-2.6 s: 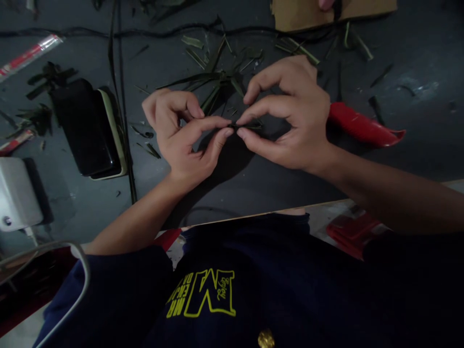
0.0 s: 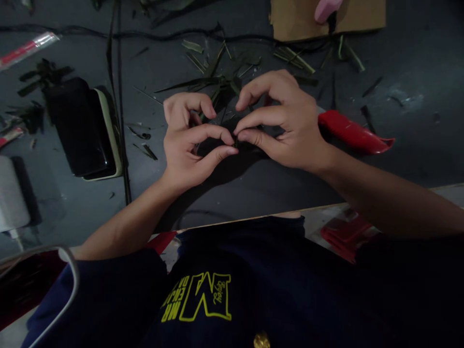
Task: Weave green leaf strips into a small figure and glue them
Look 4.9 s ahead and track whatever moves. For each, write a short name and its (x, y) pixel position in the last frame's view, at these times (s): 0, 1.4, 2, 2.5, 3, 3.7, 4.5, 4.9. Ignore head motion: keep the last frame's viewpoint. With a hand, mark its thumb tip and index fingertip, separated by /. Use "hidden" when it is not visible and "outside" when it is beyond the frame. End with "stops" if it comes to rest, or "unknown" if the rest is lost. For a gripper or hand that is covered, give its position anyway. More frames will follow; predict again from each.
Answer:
small folded green leaf strip: (236, 139) (232, 130) (233, 132) (235, 127) (233, 130) (231, 126) (220, 123) (233, 129)
red utility knife: (344, 129) (344, 129) (344, 129) (344, 129) (344, 129) (344, 129) (335, 127) (332, 126)
left hand: (240, 153)/(232, 141) (231, 144)/(221, 122) (232, 139)/(214, 129) (238, 136)/(225, 120) (230, 130)/(214, 119) (229, 129)/(220, 122) (219, 134)/(215, 113) (242, 140)/(229, 139)
right hand: (232, 136)/(232, 137) (233, 136)/(236, 128) (232, 130)/(233, 127) (240, 124)/(235, 125) (236, 123)/(234, 119) (236, 122)/(231, 112) (270, 107)/(266, 67) (320, 133)/(323, 110)

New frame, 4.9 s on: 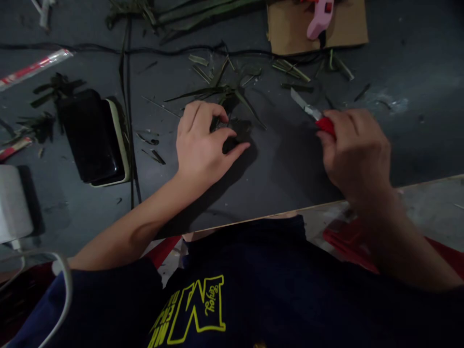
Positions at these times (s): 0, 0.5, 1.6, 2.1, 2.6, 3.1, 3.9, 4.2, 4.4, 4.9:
red utility knife: (330, 128) (304, 143) (275, 128) (271, 129) (271, 129) (270, 130) (269, 129) (267, 128) (273, 128) (289, 119)
left hand: (247, 144)/(233, 143) (239, 138)/(236, 143) (234, 155)/(239, 142) (235, 153)/(237, 142) (232, 158)/(245, 140) (234, 151)/(238, 144) (235, 149)/(237, 145) (234, 150)/(238, 146) (233, 149)/(237, 145) (233, 150)/(234, 136)
right hand: (318, 135)/(319, 115) (292, 148)/(290, 140) (274, 143)/(273, 132) (275, 145)/(272, 136) (276, 144)/(272, 135) (275, 146)/(271, 134) (275, 144)/(273, 135) (276, 143)/(274, 136) (277, 142)/(276, 133) (292, 136)/(291, 123)

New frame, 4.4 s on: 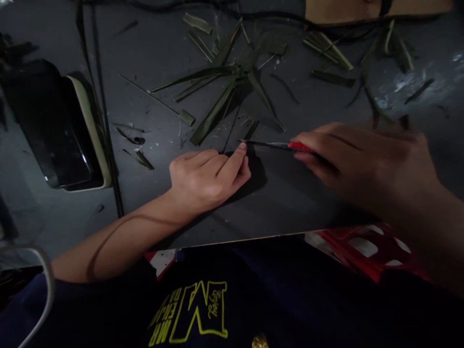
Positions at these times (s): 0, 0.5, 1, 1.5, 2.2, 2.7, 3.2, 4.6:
red utility knife: (304, 149) (326, 137) (324, 140) (304, 153) (299, 155) (295, 154) (292, 152) (291, 154)
left hand: (238, 156)/(242, 150) (237, 157)/(240, 139) (240, 140)/(236, 140) (239, 142)/(234, 144) (235, 144)/(240, 147) (233, 145)/(241, 147) (231, 146)/(243, 144) (234, 146)/(243, 143)
right hand: (295, 153)/(295, 140) (316, 146)/(317, 129) (310, 146)/(310, 132) (297, 159)/(295, 145) (293, 160)/(291, 145) (290, 158)/(289, 145) (290, 157)/(287, 148) (291, 156)/(286, 147)

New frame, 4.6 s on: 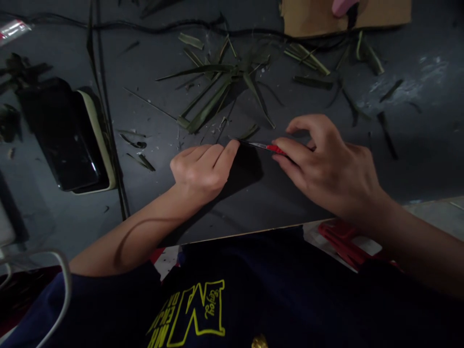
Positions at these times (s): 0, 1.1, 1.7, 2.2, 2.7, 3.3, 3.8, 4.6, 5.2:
small folded green leaf strip: (240, 141) (228, 141) (225, 136) (229, 131) (227, 133) (231, 131) (228, 133) (230, 136) (227, 128)
red utility knife: (280, 152) (354, 143) stops
left hand: (229, 146)/(237, 144) (231, 143)/(226, 142) (230, 140)/(221, 136) (227, 136)/(226, 135) (226, 138)/(230, 140) (229, 136)/(229, 134) (227, 139)/(230, 141) (228, 140)/(231, 137) (225, 134)/(229, 127)
right hand: (281, 153)/(277, 146) (252, 139)/(235, 122) (231, 129)/(223, 132) (231, 125)/(225, 131) (232, 129)/(224, 131) (233, 124)/(230, 129) (232, 129)/(226, 133) (240, 134)/(232, 138) (240, 127)/(232, 132)

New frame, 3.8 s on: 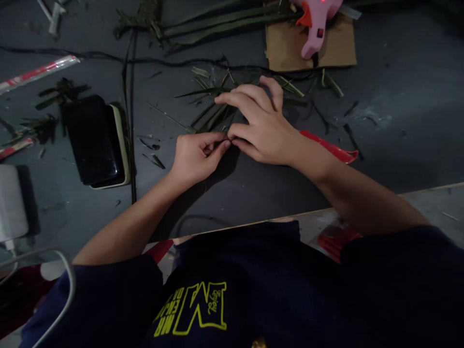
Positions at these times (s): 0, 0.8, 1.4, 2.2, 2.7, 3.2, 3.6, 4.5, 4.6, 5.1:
small folded green leaf strip: (228, 138) (230, 141) (227, 135) (227, 132) (227, 133) (227, 138) (229, 144) (233, 149) (233, 148) (222, 133)
left hand: (226, 143)/(229, 145) (227, 144)/(230, 143) (226, 139)/(229, 134) (224, 136)/(226, 135) (223, 136)/(226, 131) (222, 143)/(225, 141) (221, 148)/(227, 145) (225, 149)/(230, 152) (225, 149)/(230, 152) (214, 137)/(218, 142)
right hand: (231, 135)/(226, 139) (238, 138)/(231, 142) (237, 132)/(231, 137) (240, 126)/(225, 127) (234, 134)/(231, 138) (233, 134)/(229, 139) (230, 140)/(231, 146) (234, 151)/(233, 155) (234, 150)/(233, 155) (234, 153)/(237, 157)

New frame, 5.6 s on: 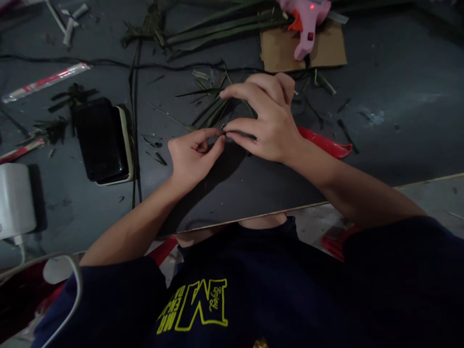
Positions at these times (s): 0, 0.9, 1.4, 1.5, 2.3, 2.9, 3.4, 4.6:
small folded green leaf strip: (223, 132) (224, 126) (224, 126) (223, 126) (226, 130) (223, 131) (213, 125) (226, 134)
right hand: (229, 133)/(223, 131) (231, 129)/(225, 127) (235, 126)/(228, 126) (234, 126)/(228, 126) (227, 133)/(225, 132) (228, 129)/(227, 130) (240, 117)/(239, 120) (229, 134)/(221, 129)

